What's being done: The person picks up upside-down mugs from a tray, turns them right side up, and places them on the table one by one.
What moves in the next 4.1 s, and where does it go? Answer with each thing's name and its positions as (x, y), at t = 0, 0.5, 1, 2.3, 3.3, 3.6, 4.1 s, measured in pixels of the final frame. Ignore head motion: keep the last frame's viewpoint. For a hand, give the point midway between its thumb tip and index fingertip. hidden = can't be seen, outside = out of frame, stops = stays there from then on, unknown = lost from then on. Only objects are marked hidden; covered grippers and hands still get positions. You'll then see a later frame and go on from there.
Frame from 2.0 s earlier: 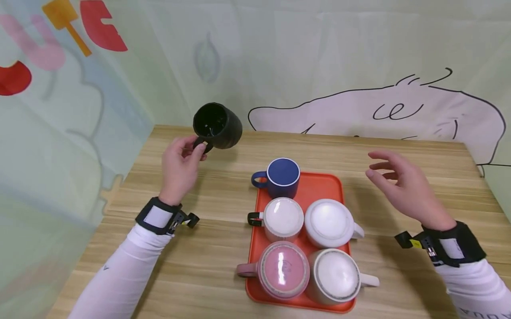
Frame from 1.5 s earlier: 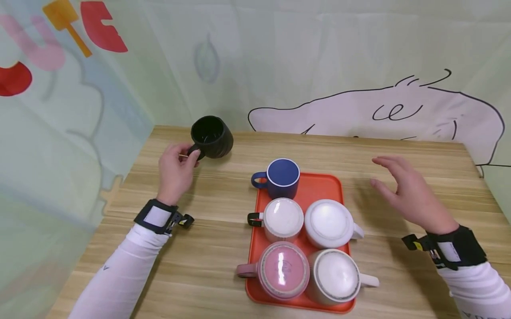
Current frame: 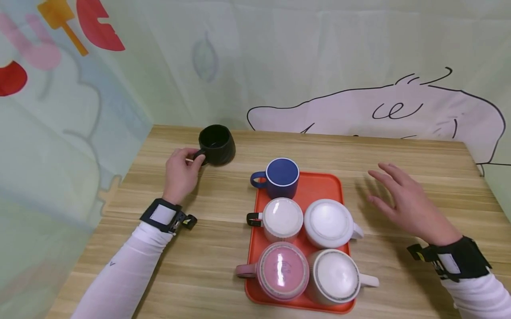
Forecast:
short white mug: (328, 223) (328, 223) (328, 223) (328, 223) (331, 221) (338, 214) (340, 181)
left hand: (193, 154) (193, 155) (190, 153) (224, 176) (224, 196) (226, 192) (239, 176)
right hand: (357, 186) (356, 189) (356, 191) (338, 230) (341, 230) (348, 222) (355, 194)

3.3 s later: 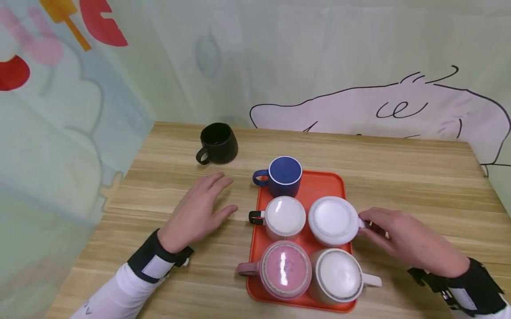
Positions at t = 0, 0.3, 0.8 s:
short white mug: (334, 221) (341, 213) (344, 180)
left hand: (226, 194) (229, 190) (242, 175)
right hand: (344, 229) (351, 222) (358, 194)

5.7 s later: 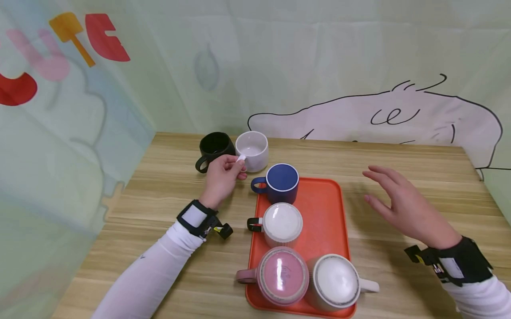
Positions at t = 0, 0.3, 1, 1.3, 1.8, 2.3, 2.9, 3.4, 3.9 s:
tall ribbed white mug: (334, 282) (334, 282) (334, 282) (334, 282) (334, 282) (334, 282) (334, 282) (333, 276) (337, 249)
left hand: (234, 161) (235, 161) (236, 161) (233, 162) (227, 168) (228, 189) (223, 205) (225, 207) (229, 201)
right hand: (352, 186) (352, 189) (353, 196) (353, 202) (357, 217) (357, 248) (348, 285) (345, 276) (356, 256)

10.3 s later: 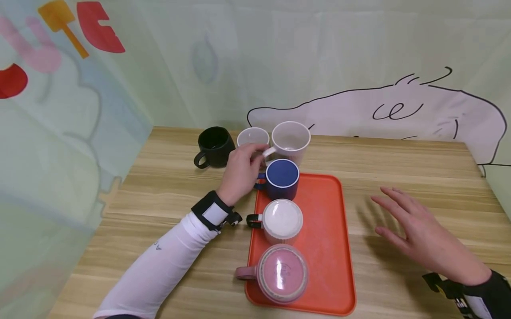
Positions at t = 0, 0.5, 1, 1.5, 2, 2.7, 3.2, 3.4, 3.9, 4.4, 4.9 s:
blue mug: (282, 179) (282, 179) (282, 179) (282, 179) (282, 179) (285, 176) (295, 163) (299, 158) (309, 147) (319, 145) (318, 144)
left hand: (257, 151) (250, 154) (251, 168) (254, 176) (255, 177) (256, 175) (260, 166) (263, 163) (271, 159) (281, 163) (285, 165)
right hand: (361, 213) (361, 212) (360, 212) (356, 212) (351, 212) (350, 213) (345, 207) (342, 200) (333, 181) (305, 172) (304, 170)

